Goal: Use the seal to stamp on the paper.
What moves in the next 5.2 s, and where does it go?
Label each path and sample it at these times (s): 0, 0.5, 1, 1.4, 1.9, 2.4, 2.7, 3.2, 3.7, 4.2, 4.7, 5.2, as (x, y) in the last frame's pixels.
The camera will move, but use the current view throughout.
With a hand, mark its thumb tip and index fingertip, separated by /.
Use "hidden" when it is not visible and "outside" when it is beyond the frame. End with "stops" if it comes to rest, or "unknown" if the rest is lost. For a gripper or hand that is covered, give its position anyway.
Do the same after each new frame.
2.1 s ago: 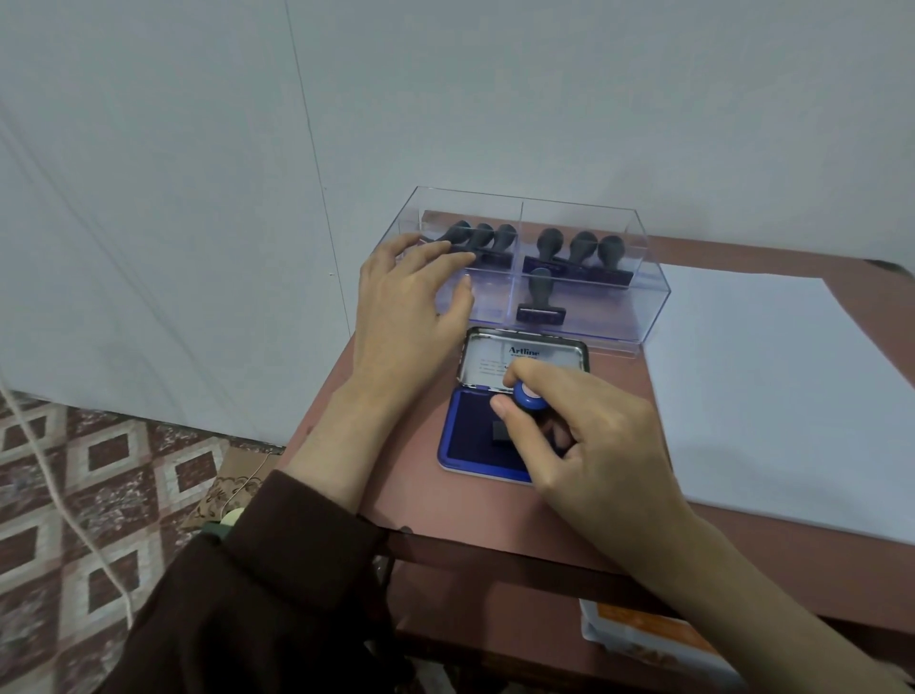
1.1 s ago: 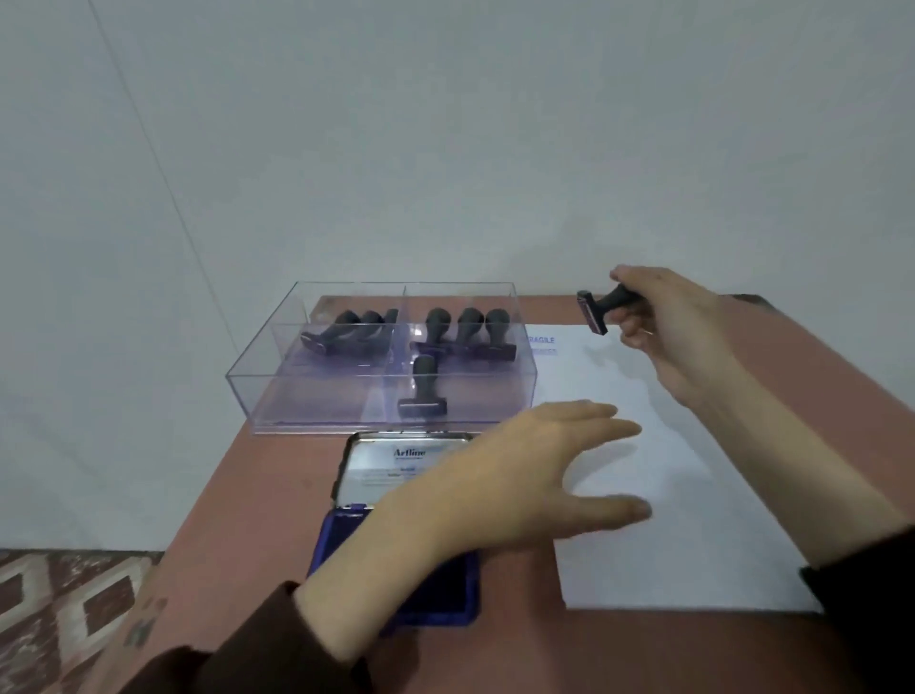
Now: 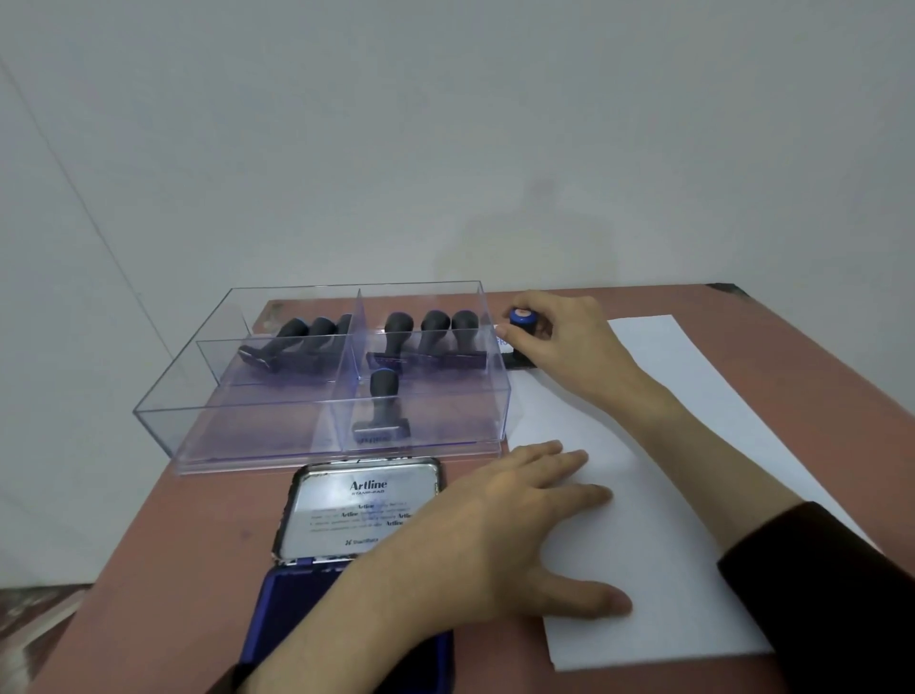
black rubber stamp with dark blue cap: (522, 341) (522, 345) (523, 345) (522, 345) (540, 310) (566, 309) (566, 318) (332, 601) (329, 623) (330, 629) (329, 631) (380, 527)
left hand: (635, 599)/(630, 466) (634, 596)/(629, 464) (636, 598)/(634, 465) (635, 595)/(633, 463) (636, 601)/(635, 466) (635, 584)/(629, 461) (467, 416)/(480, 405) (294, 395)/(304, 396) (288, 397)/(301, 396) (287, 395)/(301, 396) (289, 399)/(302, 398) (302, 392)/(314, 369)
right hand: (496, 324)/(507, 324) (498, 328)/(513, 338) (500, 328)/(511, 339) (499, 326)/(511, 338) (524, 285)/(525, 290) (558, 280)/(559, 284) (574, 271)/(565, 281) (284, 609)/(313, 601) (288, 632)/(318, 613) (290, 641)/(303, 611) (287, 645)/(304, 607) (369, 502)/(369, 490)

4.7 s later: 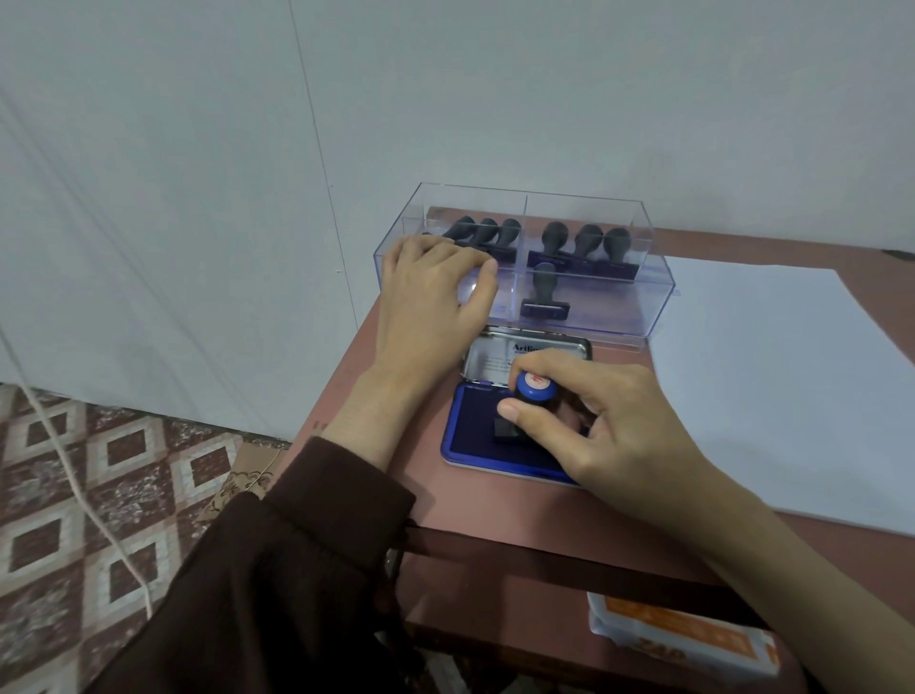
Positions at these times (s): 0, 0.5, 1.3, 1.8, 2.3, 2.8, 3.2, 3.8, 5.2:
black rubber stamp with dark blue cap: (529, 408) (595, 333) (701, 248) (690, 263) (685, 271) (685, 271) (691, 268) (731, 190) (594, 295)
left hand: (490, 260)/(490, 268) (514, 249)/(511, 241) (757, 452)/(774, 374) (761, 451)/(770, 376) (760, 449)/(767, 377) (761, 449)/(766, 377) (760, 450)/(771, 377) (777, 374)/(768, 343) (494, 227)/(486, 228)
right hand: (504, 405)/(508, 392) (592, 310)/(583, 310) (688, 232)/(693, 234) (670, 253)/(681, 254) (662, 262)/(673, 263) (663, 264)/(674, 265) (670, 254)/(677, 258) (725, 167)/(729, 168) (574, 268)/(585, 264)

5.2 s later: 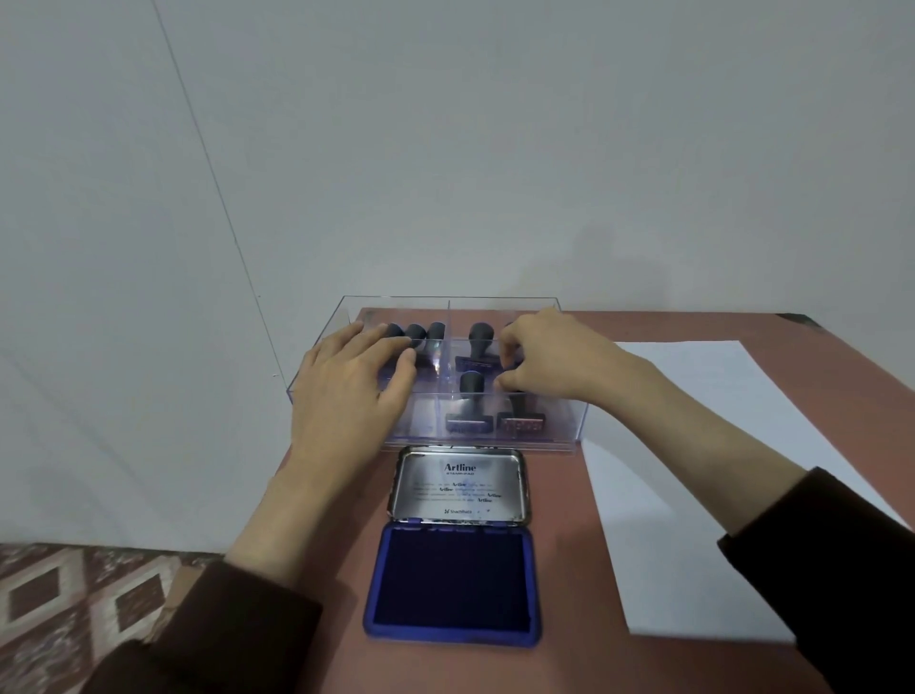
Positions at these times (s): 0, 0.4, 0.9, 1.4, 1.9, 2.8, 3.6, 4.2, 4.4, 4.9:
black rubber stamp with light blue cap: (390, 333) (390, 333) (368, 344) (371, 298) (432, 392) (449, 555) (452, 555) (452, 557) (474, 515) (661, 341)
left hand: (409, 350)/(407, 343) (322, 337)/(325, 313) (319, 352)/(320, 321) (318, 354)/(322, 321) (329, 360)/(338, 318) (388, 388)/(389, 368) (388, 387)/(391, 369) (389, 389)/(392, 371) (387, 390)/(391, 370) (574, 421)/(575, 392)
right hand: (498, 374)/(508, 368) (451, 282)/(451, 293) (362, 318)/(388, 309) (370, 287)/(380, 279) (420, 368)/(426, 354) (437, 540)/(435, 526) (438, 540)/(435, 512) (436, 547)/(432, 515) (467, 491)/(466, 479) (674, 315)/(668, 312)

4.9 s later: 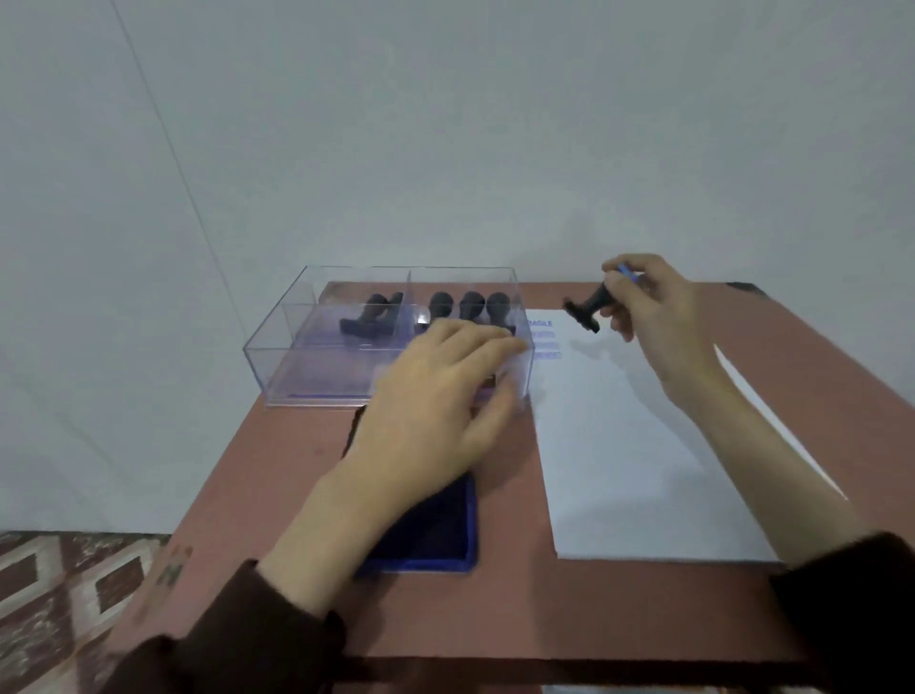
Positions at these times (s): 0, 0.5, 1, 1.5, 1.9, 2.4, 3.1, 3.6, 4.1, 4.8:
black rubber stamp with light blue cap: (598, 298) (556, 336) (552, 344) (551, 345) (551, 343) (575, 316) (492, 345) (397, 477) (398, 492) (394, 498)
left hand: (509, 367)/(514, 344) (591, 487)/(587, 454) (591, 485)/(587, 450) (590, 484)/(586, 449) (591, 484)/(586, 446) (592, 484)/(586, 451) (391, 340)/(394, 322) (365, 348)/(371, 336) stops
right hand: (613, 275)/(607, 271) (552, 319)/(541, 312) (546, 327)/(538, 323) (544, 331)/(544, 333) (541, 331)/(540, 333) (574, 290)/(568, 287) (486, 310)/(485, 307) (372, 466)/(382, 461) (378, 482)/(384, 474) (374, 484)/(375, 462)

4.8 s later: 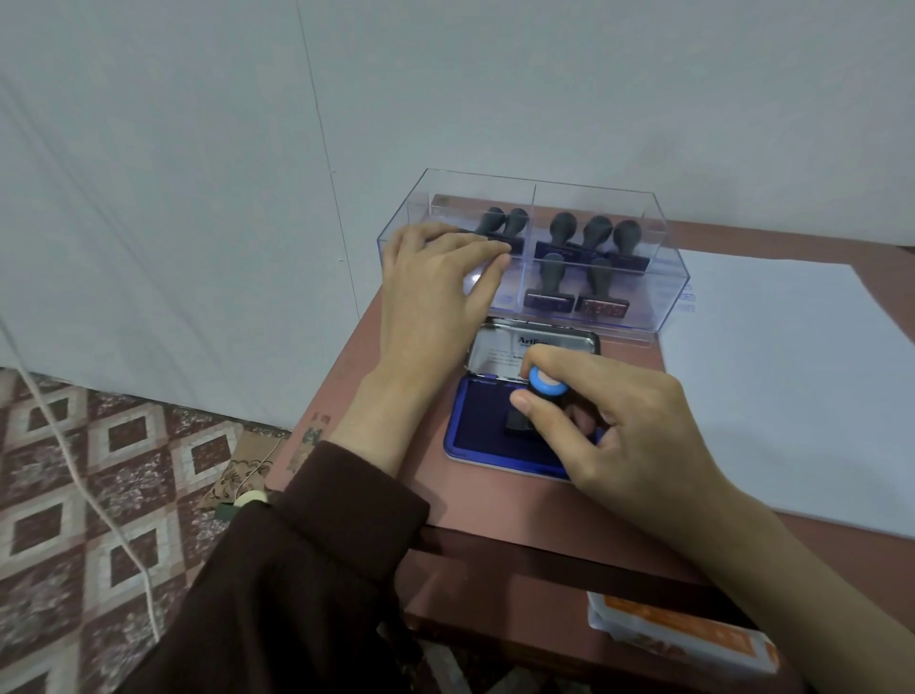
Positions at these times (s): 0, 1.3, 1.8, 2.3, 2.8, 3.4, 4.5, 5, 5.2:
black rubber stamp with light blue cap: (539, 402) (755, 241) (703, 284) (696, 290) (695, 293) (695, 293) (651, 289) (583, 391) (585, 404)
left hand: (506, 251)/(506, 242) (756, 411)/(752, 359) (736, 430)/(737, 386) (739, 429)/(729, 395) (740, 428)/(726, 393) (736, 431)/(736, 387) (503, 244)/(497, 217) (464, 256)/(467, 242) (465, 254)/(468, 242)
right hand: (523, 384)/(519, 365) (763, 209)/(761, 209) (698, 264)/(687, 259) (684, 271)/(681, 272) (684, 272)/(682, 273) (681, 275)/(681, 271) (652, 257)/(647, 251) (552, 379)/(567, 384) (557, 391)/(576, 395)

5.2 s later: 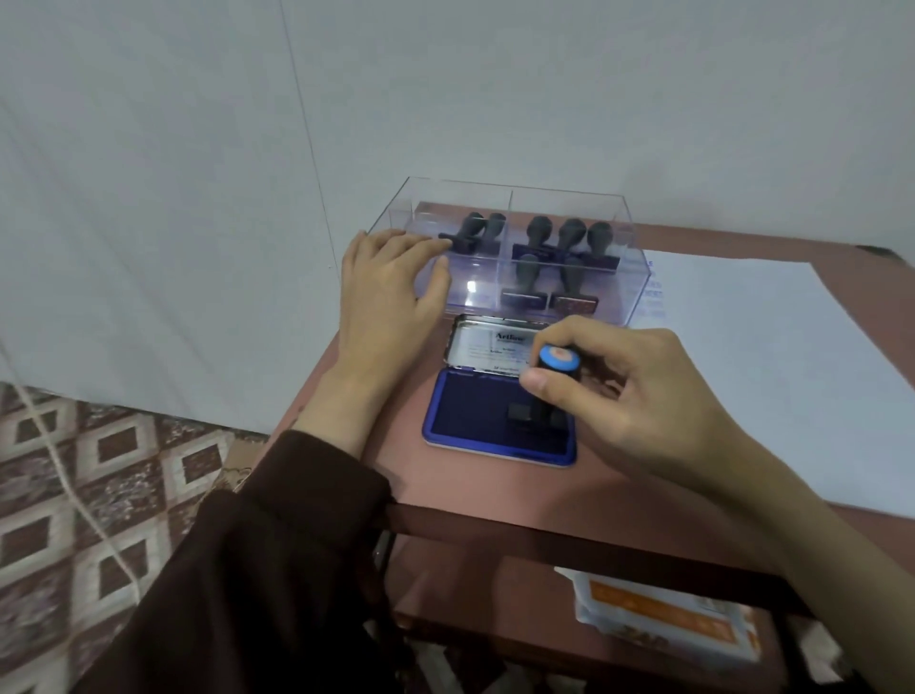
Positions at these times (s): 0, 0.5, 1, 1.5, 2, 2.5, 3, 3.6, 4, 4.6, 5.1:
black rubber stamp with light blue cap: (549, 386) (540, 402) (537, 403) (536, 402) (596, 318) (717, 237) (673, 284) (666, 296) (665, 301) (664, 299) (670, 293)
left hand: (442, 255)/(446, 244) (440, 254)/(445, 244) (440, 253)/(445, 242) (442, 256)/(446, 243) (459, 252)/(457, 229) (704, 402)/(685, 359) (701, 428)/(685, 385) (703, 426)/(686, 384) (700, 426)/(680, 386) (699, 423)/(676, 387) (705, 428)/(694, 376)
right hand: (523, 375)/(541, 379) (514, 391)/(531, 384) (512, 389)/(512, 388) (510, 387)/(514, 390) (596, 281)/(588, 293) (731, 205)/(724, 207) (667, 263)/(655, 255) (655, 275)/(652, 275) (652, 284)/(652, 282) (654, 283)/(653, 283) (658, 268)/(653, 269)

